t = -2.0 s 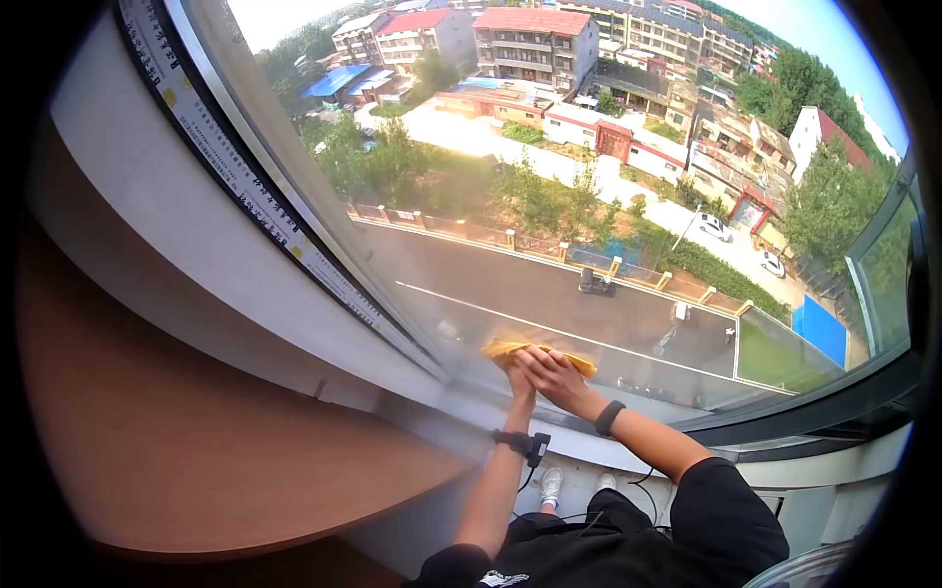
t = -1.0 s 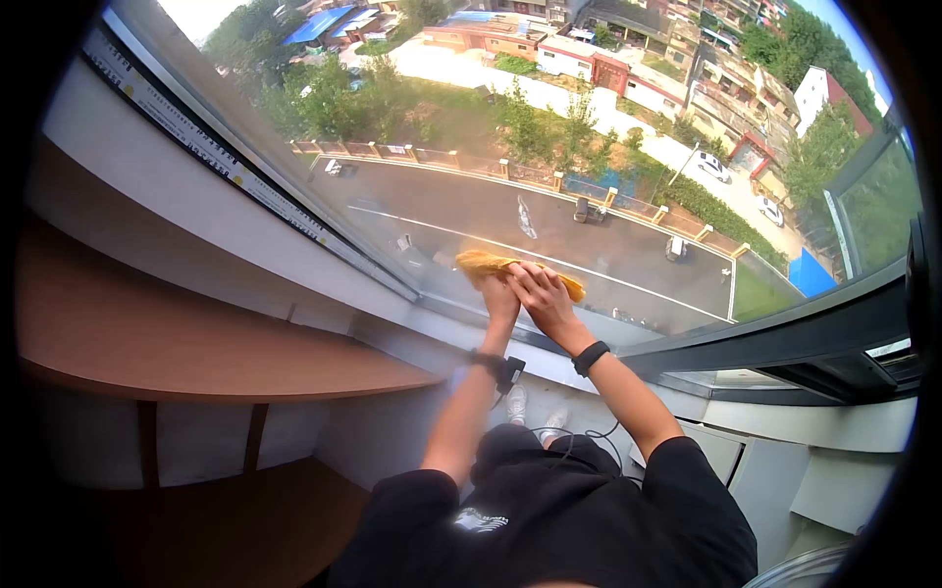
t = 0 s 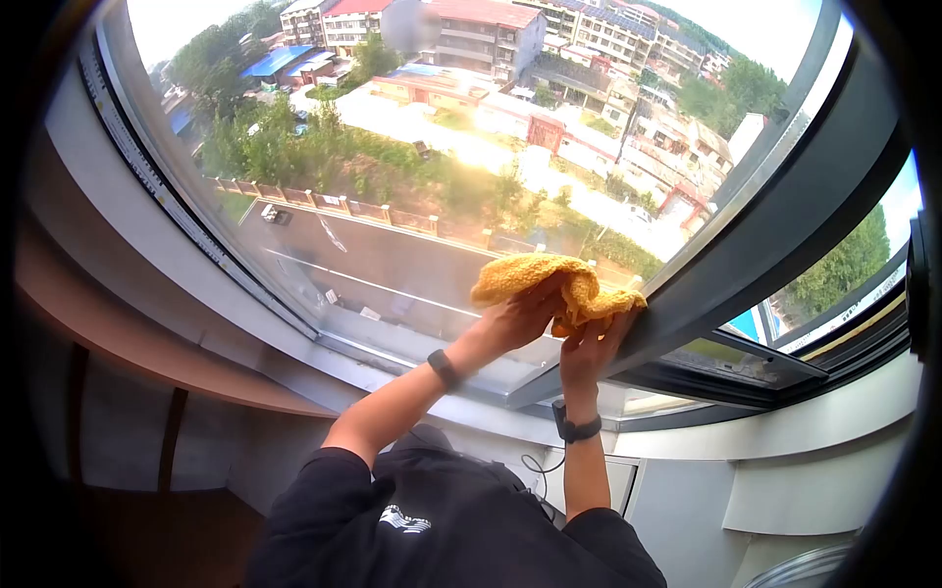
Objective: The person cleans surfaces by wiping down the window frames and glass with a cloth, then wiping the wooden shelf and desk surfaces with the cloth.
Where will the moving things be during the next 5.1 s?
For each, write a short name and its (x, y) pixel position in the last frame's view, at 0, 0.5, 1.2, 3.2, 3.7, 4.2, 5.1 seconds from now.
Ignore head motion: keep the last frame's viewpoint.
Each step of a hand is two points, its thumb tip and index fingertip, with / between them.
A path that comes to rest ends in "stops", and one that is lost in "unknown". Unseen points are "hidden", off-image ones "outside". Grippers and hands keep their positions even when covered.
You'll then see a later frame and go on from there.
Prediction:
yellow cloth: (559, 285) (543, 330) (496, 270) hidden hidden hidden (499, 357)
left hand: (554, 301)/(565, 285) (549, 346)/(560, 321) (444, 272)/(446, 256) unknown
right hand: (582, 321)/(596, 302) (553, 360)/(562, 342) (550, 309)/(578, 288) unknown

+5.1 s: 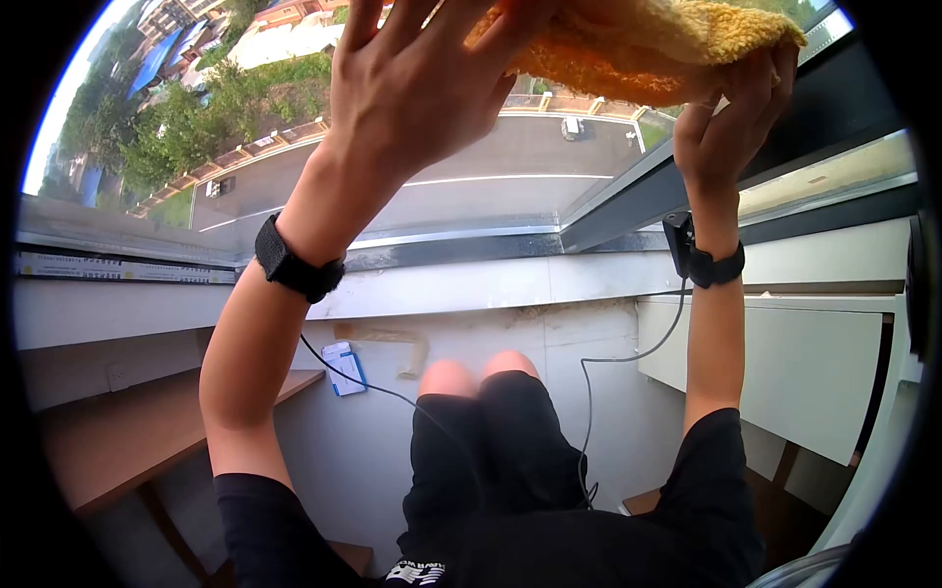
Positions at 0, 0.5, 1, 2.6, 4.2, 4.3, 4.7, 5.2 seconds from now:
yellow cloth: (633, 47) hidden hidden hidden hidden hidden (404, 190) (468, 152)

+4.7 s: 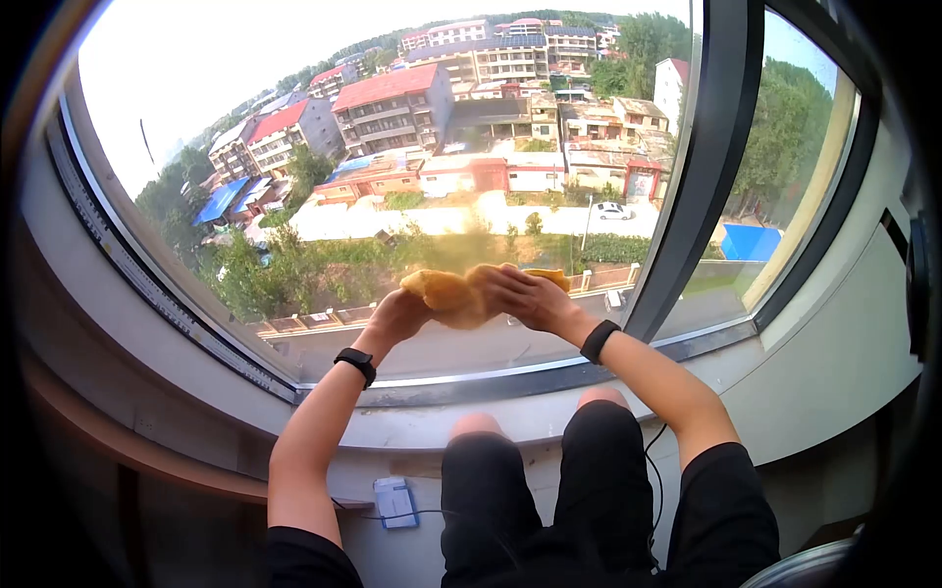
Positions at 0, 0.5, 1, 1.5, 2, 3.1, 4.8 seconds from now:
yellow cloth: (474, 294) (521, 250) (578, 198) (591, 290) (582, 340) (601, 241) hidden
left hand: (429, 299)/(443, 280) (482, 75)/(479, 28) (544, 219)/(554, 191) (547, 302)/(562, 300) (539, 347)/(562, 341) (548, 243)/(557, 223) unknown
right hand: (505, 292)/(483, 281) (600, 88)/(590, 48) (636, 197)/(632, 167) (623, 296)/(622, 290) (605, 345)/(606, 335) (633, 233)/(603, 206) unknown

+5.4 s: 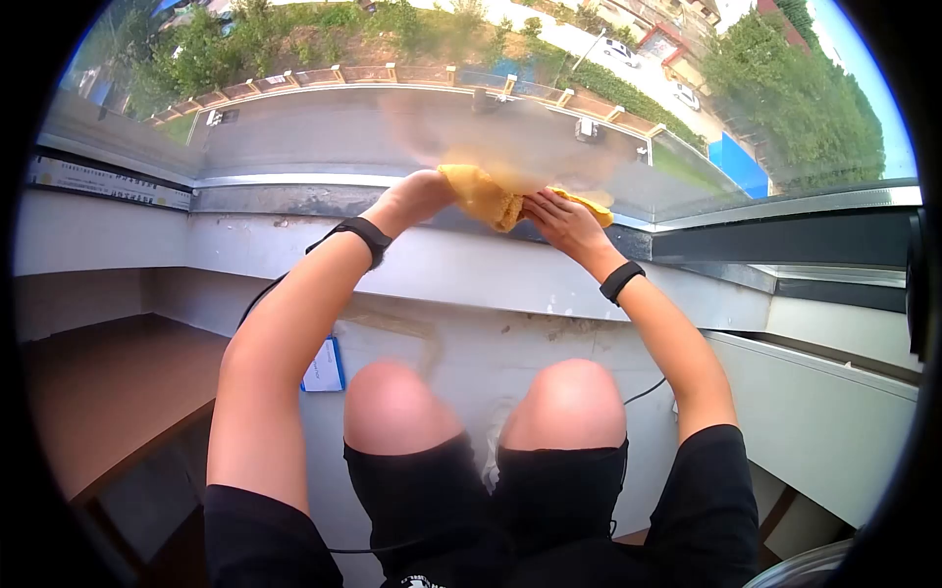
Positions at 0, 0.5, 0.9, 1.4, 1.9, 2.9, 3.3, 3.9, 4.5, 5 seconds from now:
yellow cloth: (503, 197) hidden outside outside (384, 175) (141, 55) (283, 166) hidden (150, 139) (75, 115)

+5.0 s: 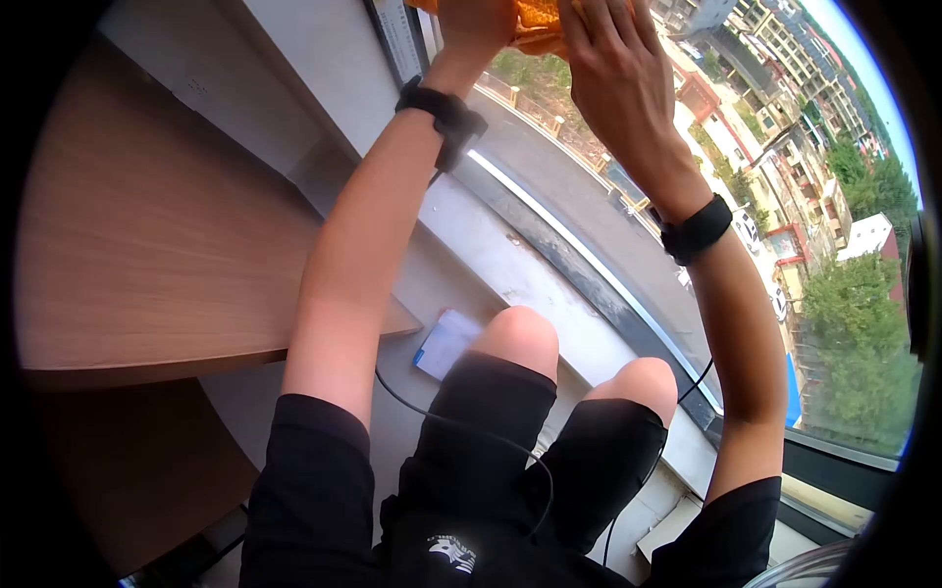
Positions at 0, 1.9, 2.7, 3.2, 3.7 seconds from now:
yellow cloth: (537, 24) hidden hidden hidden (792, 204)

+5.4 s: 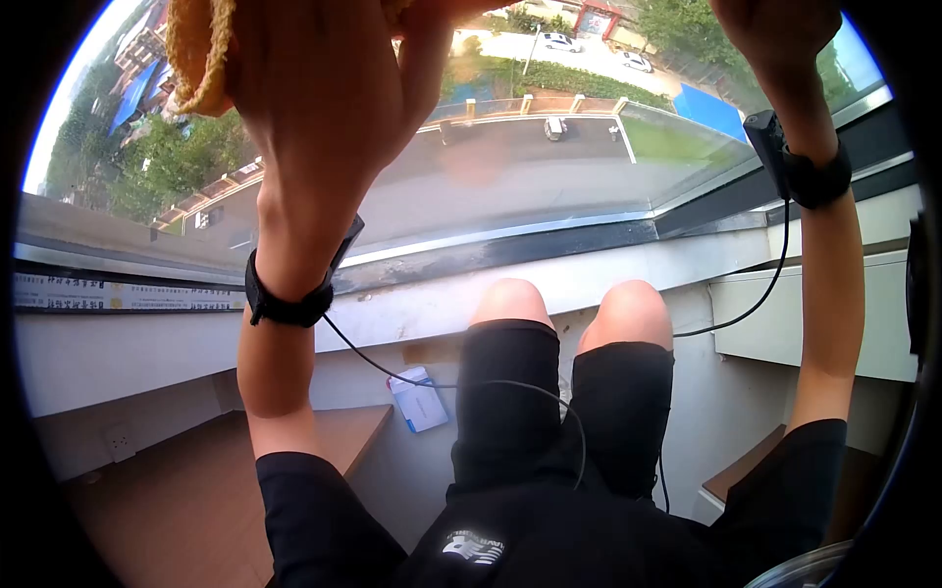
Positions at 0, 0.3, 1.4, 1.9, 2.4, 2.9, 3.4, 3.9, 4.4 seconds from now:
yellow cloth: (203, 56) (269, 76) (441, 155) (495, 139) (545, 128) (588, 120) hidden hidden hidden

